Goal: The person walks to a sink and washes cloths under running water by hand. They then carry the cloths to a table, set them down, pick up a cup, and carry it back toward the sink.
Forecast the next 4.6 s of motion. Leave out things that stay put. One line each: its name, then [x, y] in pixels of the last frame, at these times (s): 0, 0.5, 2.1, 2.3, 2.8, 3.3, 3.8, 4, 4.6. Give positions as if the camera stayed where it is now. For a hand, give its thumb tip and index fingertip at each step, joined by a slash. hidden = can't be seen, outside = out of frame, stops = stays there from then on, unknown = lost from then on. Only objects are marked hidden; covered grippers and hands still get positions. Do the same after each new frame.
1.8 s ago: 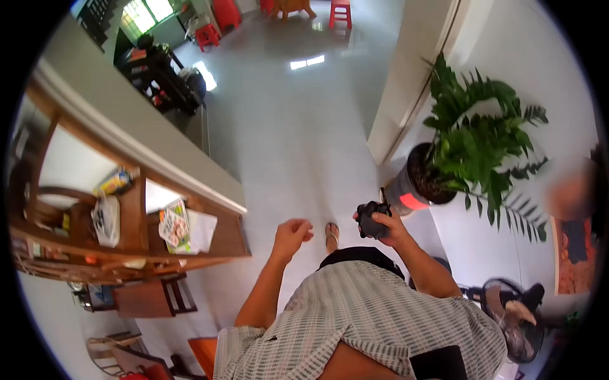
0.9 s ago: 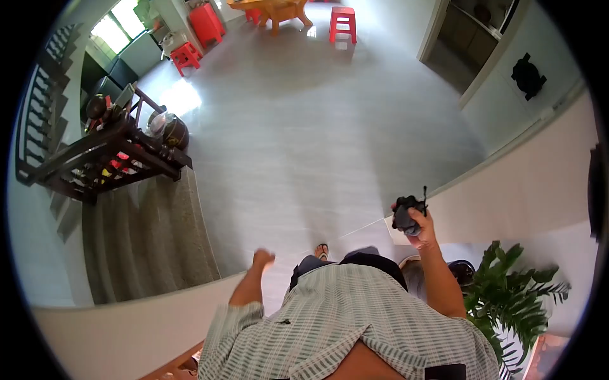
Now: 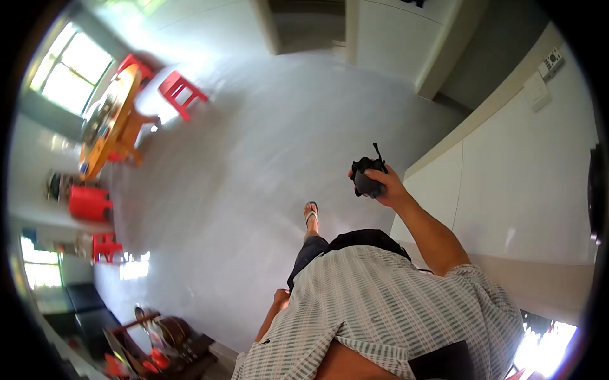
dark grey and green cloth: [367, 178] [378, 183] [481, 255] [500, 280] [511, 320] [495, 354] [480, 366] [487, 360] [511, 331]
left hand: [294, 293]/[290, 295] [254, 179]/[249, 182] [434, 150]/[432, 150] [428, 153]/[430, 155] [479, 187]/[477, 182] [523, 265]/[520, 263] [522, 326]/[518, 325] [509, 342]/[508, 342] [493, 359]/[493, 356]
right hand: [369, 172]/[358, 167] [382, 180]/[378, 173] [482, 259]/[483, 258] [500, 283]/[501, 282] [513, 323]/[510, 322] [499, 353]/[495, 356] [481, 363]/[475, 373] [489, 357]/[482, 366] [506, 335]/[504, 331]

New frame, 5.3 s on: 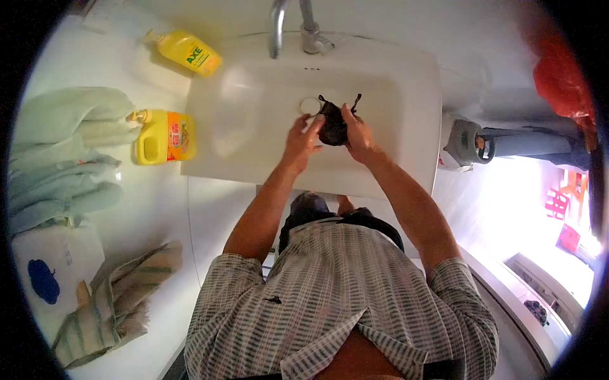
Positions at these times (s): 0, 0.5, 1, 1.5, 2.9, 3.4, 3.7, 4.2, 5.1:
dark grey and green cloth: [332, 124] [295, 117] [281, 126] [233, 145] [357, 127] stops
dark grey and yellow cloth: hidden hidden [280, 88] [295, 85] [290, 96] [303, 103] [303, 89] [277, 99] [288, 94]
left hand: [317, 119]/[313, 118] [276, 108]/[279, 100] [258, 109]/[269, 93] [230, 135]/[224, 122] [273, 90]/[289, 89] [292, 79]/[307, 80] [295, 83]/[302, 71] [286, 96]/[295, 95] [292, 89]/[289, 82]
right hand: [346, 104]/[333, 115] [298, 99]/[302, 94] [284, 93]/[288, 93] [285, 92]/[297, 87] [285, 80]/[289, 81] [310, 75]/[316, 81] [319, 68]/[303, 68] [273, 91]/[276, 89] [294, 104]/[293, 90]

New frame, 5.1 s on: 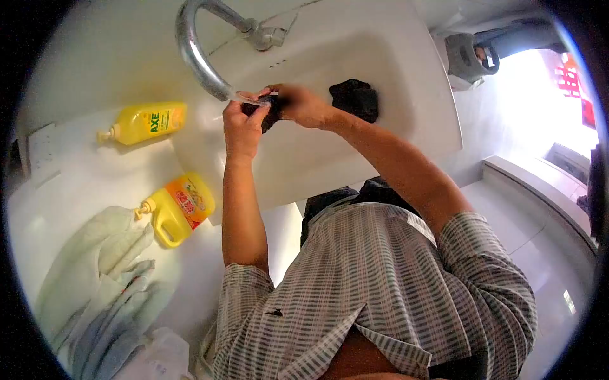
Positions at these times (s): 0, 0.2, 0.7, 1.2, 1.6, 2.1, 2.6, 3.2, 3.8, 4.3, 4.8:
dark grey and yellow cloth: [267, 108] [266, 109] [269, 110] [287, 109] [290, 105] [263, 116] [272, 105] [277, 106] [269, 110] [267, 113] [270, 106]
left hand: [267, 104]/[259, 99] [266, 110]/[265, 102] [254, 112]/[251, 96] [274, 96]/[265, 100] [262, 98]/[260, 90] [259, 96]/[277, 93] [244, 113]/[273, 91] [255, 92]/[254, 90] [266, 101]/[276, 96] [264, 107]/[274, 99] [261, 109]/[272, 101]
right hand: [279, 112]/[269, 98] [279, 110]/[276, 97] [288, 102]/[273, 93] [274, 93]/[273, 91] [263, 90]/[269, 98] [256, 115]/[267, 113] [251, 128]/[255, 119] [285, 106]/[276, 109] [260, 128]/[265, 123] [254, 130]/[258, 121] [253, 125]/[260, 117]

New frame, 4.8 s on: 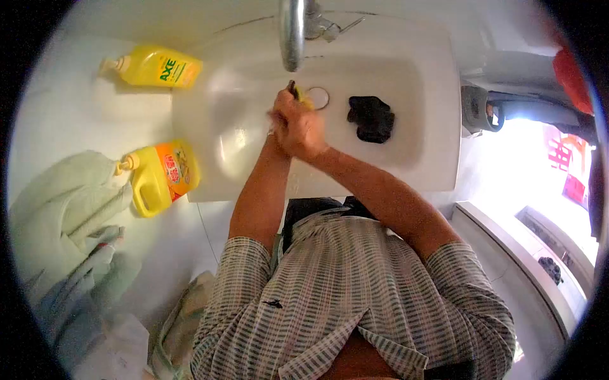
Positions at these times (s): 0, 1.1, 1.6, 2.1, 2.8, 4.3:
dark grey and yellow cloth: [299, 96] [291, 105] [286, 100] [294, 92] [296, 93] [309, 104]
left hand: [285, 95]/[299, 91] [264, 97]/[294, 88] [291, 86]/[301, 86] [291, 90]/[306, 86] [285, 110]/[277, 95] [299, 83]/[312, 85]
right hand: [279, 109]/[289, 103] [306, 89]/[308, 86] [286, 103]/[299, 100] [290, 96]/[302, 101] [307, 74]/[313, 73] [273, 122]/[280, 119]

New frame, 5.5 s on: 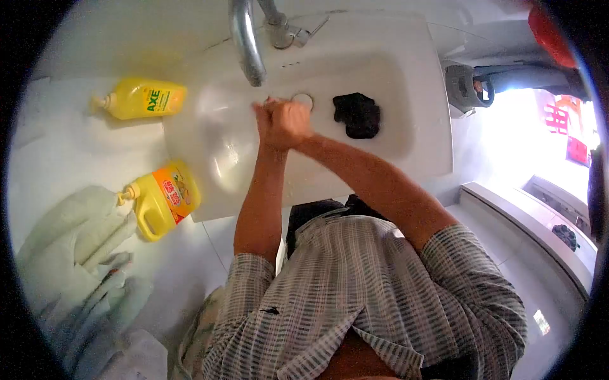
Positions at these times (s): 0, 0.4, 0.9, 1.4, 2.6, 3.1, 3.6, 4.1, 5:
dark grey and green cloth: [357, 115] [357, 115] [357, 115] [357, 115] [357, 115] [357, 115] [350, 113] [343, 115] [325, 119]
dark grey and yellow cloth: hidden [284, 107] hidden hidden [292, 117] [274, 119] [278, 91] [270, 106] [282, 100]
left hand: [256, 105]/[278, 97] [264, 98]/[268, 88] [267, 96]/[282, 94] [268, 94]/[284, 90] [278, 97]/[278, 92] [256, 96]/[281, 88] [260, 64]/[272, 81] [267, 92]/[260, 76] [284, 86]/[288, 102]
right hand: [257, 112]/[270, 111] [287, 94]/[280, 103] [268, 102]/[280, 105] [269, 97]/[281, 96] [292, 100]/[290, 101] [280, 113]/[277, 102] [359, 130]/[354, 108] [344, 110]/[336, 109] [323, 110]/[321, 108]

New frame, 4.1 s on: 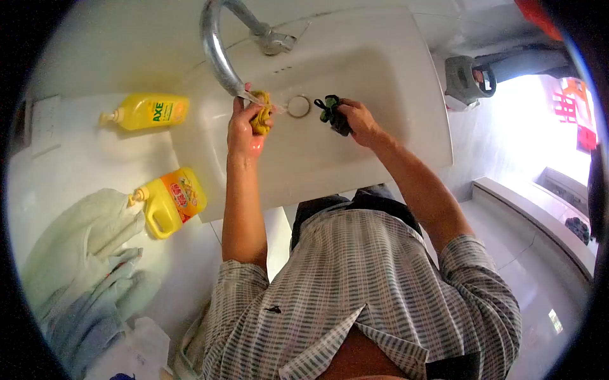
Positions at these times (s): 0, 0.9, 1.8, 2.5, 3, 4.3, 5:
dark grey and green cloth: [336, 114] [314, 123] [262, 117] [260, 121] [280, 109] [287, 117] [285, 100]
dark grey and yellow cloth: [260, 111] [274, 104] [192, 142] stops
left hand: [256, 99]/[250, 84] [275, 92]/[280, 106] [199, 135]/[178, 136] [251, 102]/[267, 101] [271, 99]/[265, 98] [259, 102]/[274, 97] [273, 92]/[275, 85]
right hand: [335, 110]/[328, 109] [314, 110]/[313, 109] [259, 112]/[267, 107] [271, 129]/[262, 108] [306, 103]/[304, 97] [276, 94]/[283, 92] [291, 86]/[283, 100]

